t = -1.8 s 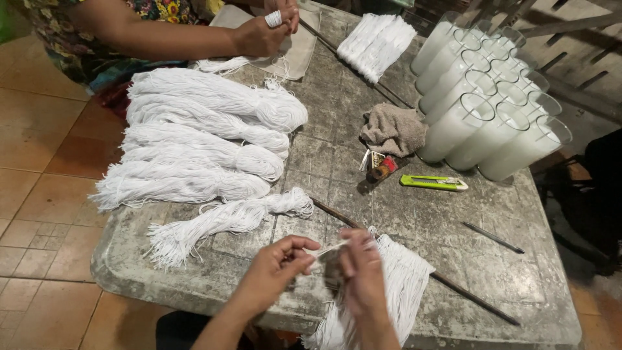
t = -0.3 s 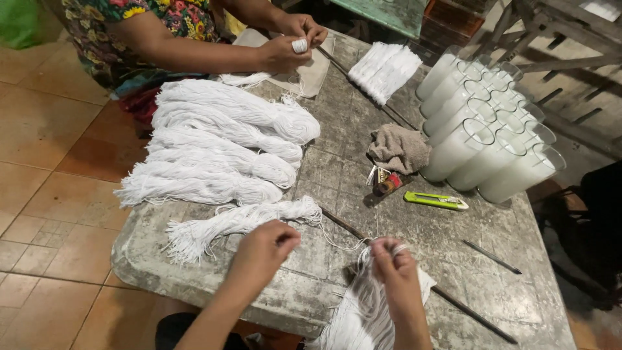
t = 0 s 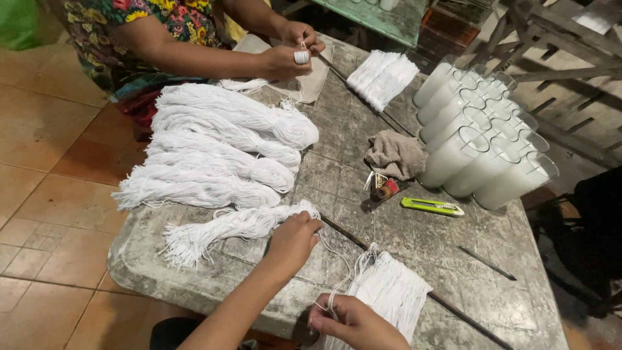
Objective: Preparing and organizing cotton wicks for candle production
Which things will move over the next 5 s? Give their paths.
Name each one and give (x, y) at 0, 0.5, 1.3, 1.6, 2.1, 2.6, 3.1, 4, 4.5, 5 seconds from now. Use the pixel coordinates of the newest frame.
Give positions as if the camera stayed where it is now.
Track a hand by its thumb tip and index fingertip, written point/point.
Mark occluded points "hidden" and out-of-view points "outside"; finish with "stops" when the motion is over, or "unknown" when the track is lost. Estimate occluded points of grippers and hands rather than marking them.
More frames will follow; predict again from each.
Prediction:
thin bunch of looped white wick strands: (332, 301) (382, 252) (348, 258) (363, 257) (367, 260) (360, 262) (348, 263) (356, 267) (347, 267) (353, 267)
left hand: (315, 239)/(320, 226) (325, 239)/(321, 243) (321, 279)/(314, 264) (326, 271)/(321, 265) (341, 271)/(333, 266) (333, 265)/(333, 260) (316, 253)/(312, 250) (317, 258)/(315, 255) (318, 242)/(315, 234) (316, 233)/(310, 212)
right hand: (311, 321)/(314, 326) (359, 243)/(355, 252) (310, 264)/(307, 262) (334, 272)/(338, 264) (340, 270)/(343, 263) (340, 263)/(335, 264) (333, 262)/(337, 271) (343, 262)/(326, 273) (319, 273)/(319, 270) (327, 268)/(327, 269)

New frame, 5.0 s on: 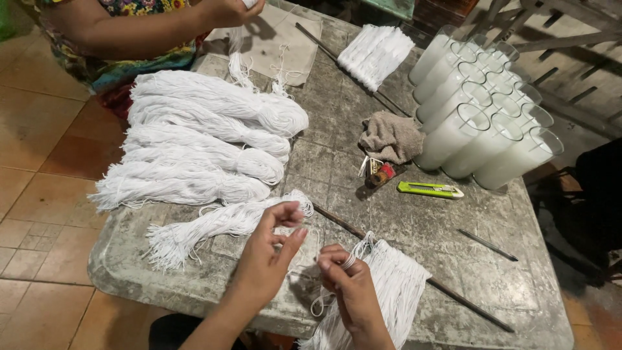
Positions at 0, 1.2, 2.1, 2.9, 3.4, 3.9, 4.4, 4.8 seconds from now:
thin bunch of looped white wick strands: (348, 262) (354, 257) (354, 260) (356, 265) (332, 265) (337, 261) (421, 249) (335, 237)
left hand: (303, 231)/(298, 207) (315, 261)/(313, 267) (320, 269)/(319, 264) (322, 276)/(319, 286) (326, 262)/(329, 255) (321, 280)/(319, 284) (288, 219)/(285, 196) (289, 231)/(294, 219)
right hand: (320, 264)/(320, 265) (338, 252)/(333, 259) (324, 257)/(323, 257) (324, 257)/(324, 252) (341, 256)/(333, 268) (359, 243)/(324, 229) (437, 233)/(425, 239) (312, 246)/(316, 244)

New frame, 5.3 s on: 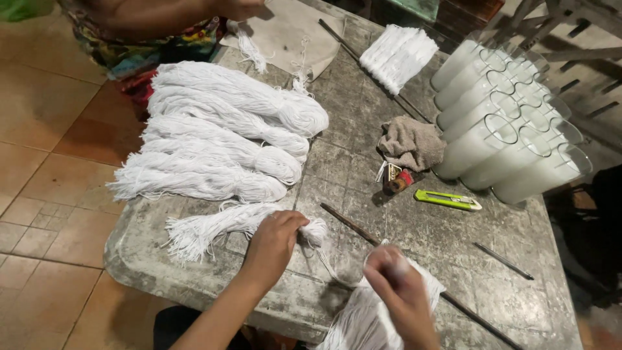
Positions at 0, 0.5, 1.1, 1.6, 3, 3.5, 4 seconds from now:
thin bunch of looped white wick strands: (398, 267) (392, 256) (351, 258) (320, 250) (417, 269) (374, 273) (357, 270)
left hand: (294, 234)/(308, 221) (351, 258)/(370, 248) (255, 245)/(261, 236) (259, 261)/(264, 255) (293, 272)/(301, 278) (309, 275)/(311, 267) (305, 269)/(303, 270)
right hand: (367, 269)/(374, 282) (365, 257)/(367, 258) (323, 266)/(330, 255) (298, 251)/(297, 254) (397, 249)/(393, 247) (335, 266)/(333, 261) (316, 266)/(315, 261)

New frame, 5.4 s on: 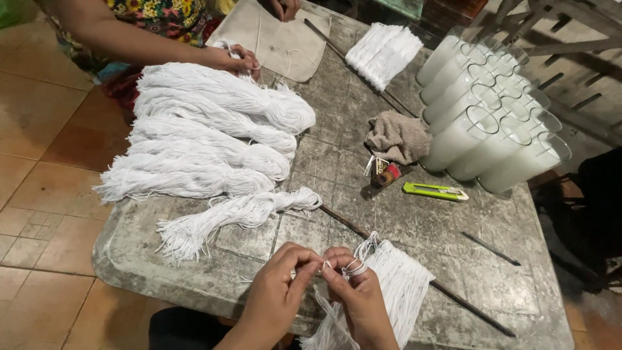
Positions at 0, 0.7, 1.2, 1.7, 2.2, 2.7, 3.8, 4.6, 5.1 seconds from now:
thin bunch of looped white wick strands: (353, 268) (347, 269) (355, 273) (356, 264) (332, 277) (339, 271) (347, 234) (339, 226) (349, 227)
left hand: (315, 264)/(320, 262) (306, 258)/(307, 264) (296, 253)/(298, 258) (314, 266)/(309, 270) (306, 257)/(314, 248) (320, 284)/(319, 280) (291, 232)/(297, 220) (298, 232)/(300, 212) (292, 230)/(299, 216)
right hand: (324, 272)/(328, 271) (325, 266)/(326, 274) (327, 270)/(324, 268) (321, 271)/(320, 271) (352, 263)/(312, 265) (373, 257)/(325, 239) (326, 237)/(325, 235) (316, 232)/(319, 223) (327, 228)/(328, 229)

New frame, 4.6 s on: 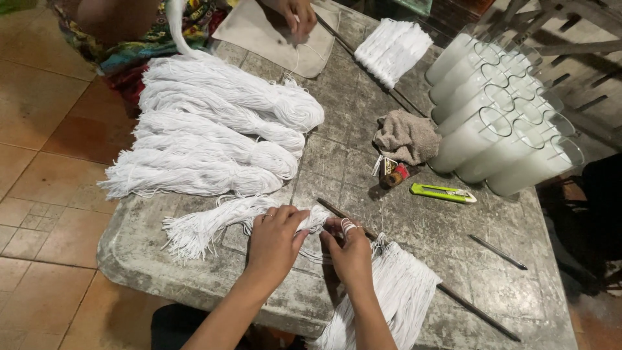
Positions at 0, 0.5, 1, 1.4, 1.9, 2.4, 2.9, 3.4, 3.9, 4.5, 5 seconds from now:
thin bunch of looped white wick strands: (348, 227) (359, 228) (393, 236) (425, 244) (319, 244) (329, 250) (340, 258) (339, 256) (381, 242) (444, 253) (337, 263)
left hand: (306, 231)/(308, 212) (300, 230)/(307, 216) (299, 212)/(304, 193) (290, 240)/(302, 227) (250, 246)/(258, 236) (282, 258)/(286, 248) (307, 258)/(307, 252) (308, 256)/(305, 258) (318, 265)/(330, 262) (258, 256)/(258, 249) (309, 270)/(314, 258)
right hand: (324, 232)/(327, 223) (336, 228)/(336, 230) (401, 314)/(401, 334) (401, 243)/(402, 247) (304, 256)/(302, 246) (302, 251)/(309, 249) (310, 259)/(318, 257) (308, 263)/(309, 255) (357, 236)/(356, 245) (429, 235)/(430, 240) (311, 272)/(310, 268)

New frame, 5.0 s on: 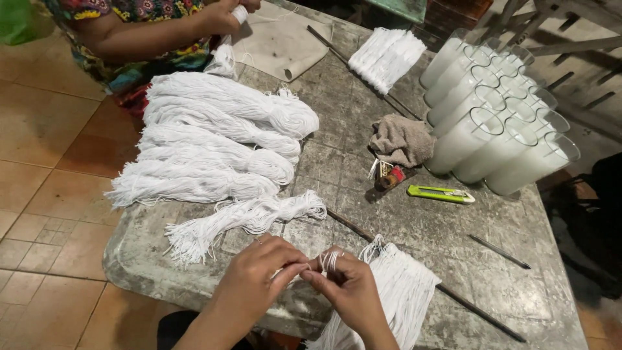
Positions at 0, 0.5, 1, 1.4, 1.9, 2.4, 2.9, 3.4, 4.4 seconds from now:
thin bunch of looped white wick strands: (328, 262) (335, 265) (348, 258) (350, 259) (352, 262) (333, 260) (337, 267) (334, 262) (352, 258)
left hand: (302, 270)/(305, 258) (319, 284)/(321, 281) (314, 273)/(317, 270) (330, 291)/(323, 280) (315, 270)/(320, 266) (320, 272)/(319, 264) (304, 255)/(303, 262) (319, 264)/(313, 272) (315, 268)/(316, 260)
right hand: (304, 272)/(303, 269) (311, 274)/(308, 264) (331, 266)/(333, 262) (327, 266)/(334, 259) (325, 274)/(339, 262) (327, 263)/(319, 267) (324, 270)/(331, 272) (317, 271)/(318, 272) (336, 263)/(337, 265)

